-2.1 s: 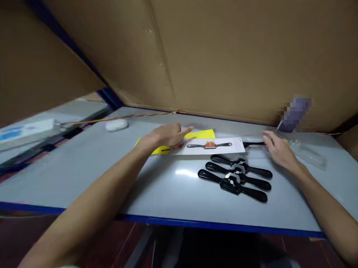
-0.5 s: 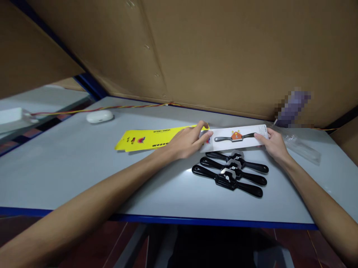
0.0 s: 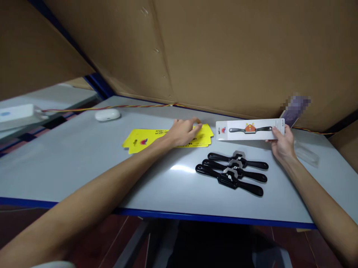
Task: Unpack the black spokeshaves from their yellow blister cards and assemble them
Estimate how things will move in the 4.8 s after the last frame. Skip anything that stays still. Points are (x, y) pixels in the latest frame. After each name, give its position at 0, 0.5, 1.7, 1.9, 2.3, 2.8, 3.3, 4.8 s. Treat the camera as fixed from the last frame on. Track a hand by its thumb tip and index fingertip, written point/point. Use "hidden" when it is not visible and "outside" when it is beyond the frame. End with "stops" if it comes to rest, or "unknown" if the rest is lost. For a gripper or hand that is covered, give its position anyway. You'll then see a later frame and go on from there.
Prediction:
yellow and white backing card: (249, 130) (229, 130) (226, 123) stops
black spokeshave in clear blister: hidden (231, 127) (228, 121) stops
black spokeshave: (238, 159) (238, 159) (238, 159) (238, 159) (233, 156) (237, 148) (237, 139) (252, 150)
clear plastic blister shell: hidden hidden (276, 135) (271, 125) (234, 149) (237, 144) (235, 136) (250, 152)
yellow and white backing card: (159, 138) (159, 138) (159, 138) (159, 138) (159, 138) (159, 138) (159, 138) (189, 135)
left hand: (201, 125)/(199, 125) (202, 131)/(197, 126) (221, 158)/(222, 159) (219, 160)/(220, 158) (214, 156)/(216, 152) (215, 143)/(217, 141) (221, 144)/(229, 138) (213, 148)/(212, 144)
right hand: (272, 127)/(274, 123) (247, 144)/(239, 133) (279, 137)/(285, 133) (270, 134)/(278, 129) (243, 153)/(246, 138) (254, 157)/(244, 135) (251, 145)/(245, 132) (255, 143)/(250, 144)

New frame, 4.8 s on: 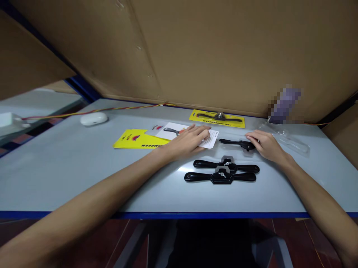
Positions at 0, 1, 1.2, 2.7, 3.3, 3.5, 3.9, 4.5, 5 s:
black spokeshave: (246, 145) (245, 144) (244, 144) (247, 142) (234, 133) (234, 133) (236, 130) hidden hidden
clear plastic blister shell: (244, 147) (243, 147) (242, 147) (248, 145) (236, 136) (236, 136) (236, 134) hidden hidden
yellow and white backing card: (182, 134) (173, 141) (171, 143) (200, 121) (186, 116) (184, 117) (182, 120) (221, 131) (219, 125)
left hand: (206, 145)/(205, 142) (210, 143)/(205, 140) (210, 142)/(204, 142) (180, 112)/(169, 115) (167, 109)/(157, 106) (160, 106)/(157, 106) (156, 110)/(152, 105) (197, 122)/(195, 115) (189, 117)/(189, 106)
right hand: (248, 137)/(244, 139) (248, 136)/(244, 139) (248, 137)/(245, 139) (259, 139)/(264, 142) (255, 137)/(258, 137) (258, 136)/(256, 133) (263, 130)/(258, 123) (251, 132)/(251, 121) (249, 136)/(251, 117)

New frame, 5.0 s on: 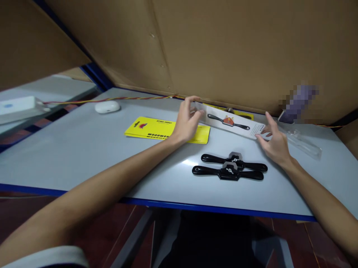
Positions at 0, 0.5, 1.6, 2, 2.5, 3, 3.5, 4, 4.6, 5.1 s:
black spokeshave: (234, 162) (234, 162) (234, 162) (234, 162) (234, 162) (234, 162) (234, 162) (234, 162) (231, 157) (238, 148)
clear plastic blister shell: hidden (224, 126) (230, 124) (232, 123) (230, 124) (228, 125) stops
yellow and white backing card: (228, 121) (224, 128) (229, 123) (232, 122) (232, 124) (229, 125) (226, 126) stops
clear plastic blister shell: hidden hidden hidden hidden hidden hidden (281, 131) (233, 151) (229, 151) (237, 146)
left hand: (199, 111)/(199, 100) (211, 128)/(211, 120) (211, 121)/(215, 117) (211, 122)/(216, 118) (210, 122)/(215, 117) (209, 122)/(214, 118) (211, 123)/(208, 127) (212, 134)/(215, 126) (216, 160)/(215, 143) (218, 141)/(220, 138)
right hand: (258, 135)/(262, 115) (256, 137)/(246, 130) (260, 128)/(263, 122) (266, 124)/(265, 124) (266, 128)/(267, 127) (260, 128)/(259, 116) (283, 134)/(285, 131) (242, 158)/(237, 145) (237, 156)/(232, 142) (247, 154)/(241, 136)

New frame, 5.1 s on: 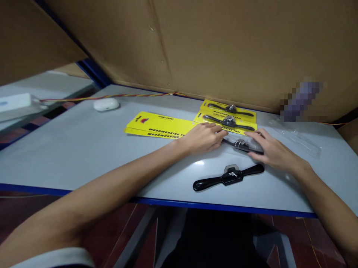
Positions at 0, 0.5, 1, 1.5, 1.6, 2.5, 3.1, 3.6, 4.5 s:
black spokeshave: (241, 146) (240, 138) (250, 140) (239, 132) (239, 132) (249, 141) (259, 138) stops
clear plastic blister shell: (239, 144) (240, 137) (249, 140) (236, 136) (236, 136) (244, 146) (255, 142) stops
yellow and white backing card: (165, 126) (165, 126) (165, 126) (165, 126) (165, 124) (155, 127) (197, 130) (193, 128) (182, 134)
left hand: (220, 139)/(222, 136) (217, 137)/(229, 130) (225, 131)/(227, 117) (210, 117)/(208, 114) (206, 115)/(204, 115) (200, 109)/(189, 118) (228, 149)/(222, 141) (223, 143)/(225, 119) (217, 140)/(217, 126)
right hand: (250, 152)/(243, 134) (262, 144)/(248, 131) (263, 144)/(252, 135) (248, 146)/(245, 134) (249, 145)/(245, 136) (250, 146)/(250, 133) (253, 146)/(257, 134) (255, 149)/(256, 134) (255, 150)/(255, 133)

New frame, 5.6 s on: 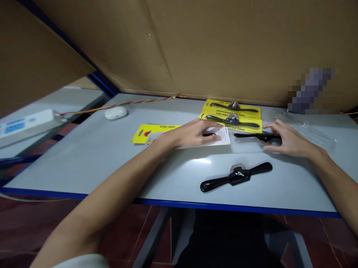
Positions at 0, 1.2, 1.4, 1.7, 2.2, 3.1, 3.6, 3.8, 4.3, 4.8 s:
black spokeshave: (264, 137) (262, 140) (261, 140) (261, 139) (262, 139) (264, 138) (263, 138) (263, 138) (262, 140) (253, 143)
clear plastic blister shell: (260, 141) (257, 145) (257, 145) (257, 144) (258, 144) (259, 143) (259, 143) (259, 143) (258, 145) (251, 148)
yellow and white backing card: (189, 138) (185, 138) (185, 138) (185, 137) (186, 139) (189, 142) (187, 142) (187, 142) (190, 141) (196, 147)
left hand: (221, 138)/(222, 128) (215, 140)/(221, 134) (215, 140)/(222, 135) (217, 137)/(219, 130) (219, 134)/(219, 127) (221, 136)/(218, 131) (220, 135)/(217, 132) (220, 136)/(218, 132) (224, 137)/(222, 134) (230, 138)/(227, 135)
right hand: (262, 148)/(261, 131) (262, 150)/(258, 131) (262, 151)/(259, 132) (262, 150)/(259, 132) (261, 149)/(260, 132) (261, 148)/(260, 131) (260, 148)/(259, 131) (260, 148)/(259, 131) (261, 151)/(258, 132) (250, 155)/(249, 133)

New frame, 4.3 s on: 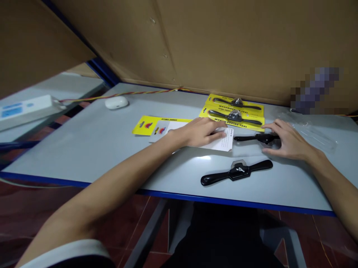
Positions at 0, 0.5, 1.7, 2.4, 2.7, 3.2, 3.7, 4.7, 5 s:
black spokeshave: (264, 138) (255, 141) (270, 134) (272, 138) (273, 138) (274, 137) (262, 126) (239, 105) (236, 105)
clear plastic blister shell: (260, 143) (252, 146) (265, 138) hidden hidden hidden hidden (237, 106) (234, 106)
yellow and white backing card: (192, 136) (198, 142) hidden (231, 134) (231, 132) (232, 130) (251, 138) (233, 109) (231, 108)
right hand: (262, 149)/(260, 130) (251, 152)/(251, 131) (264, 144)/(264, 126) (258, 146)/(259, 127) (259, 146)/(259, 127) (259, 146)/(260, 127) (246, 150)/(247, 129) (256, 117)/(243, 104) (239, 112)/(236, 102)

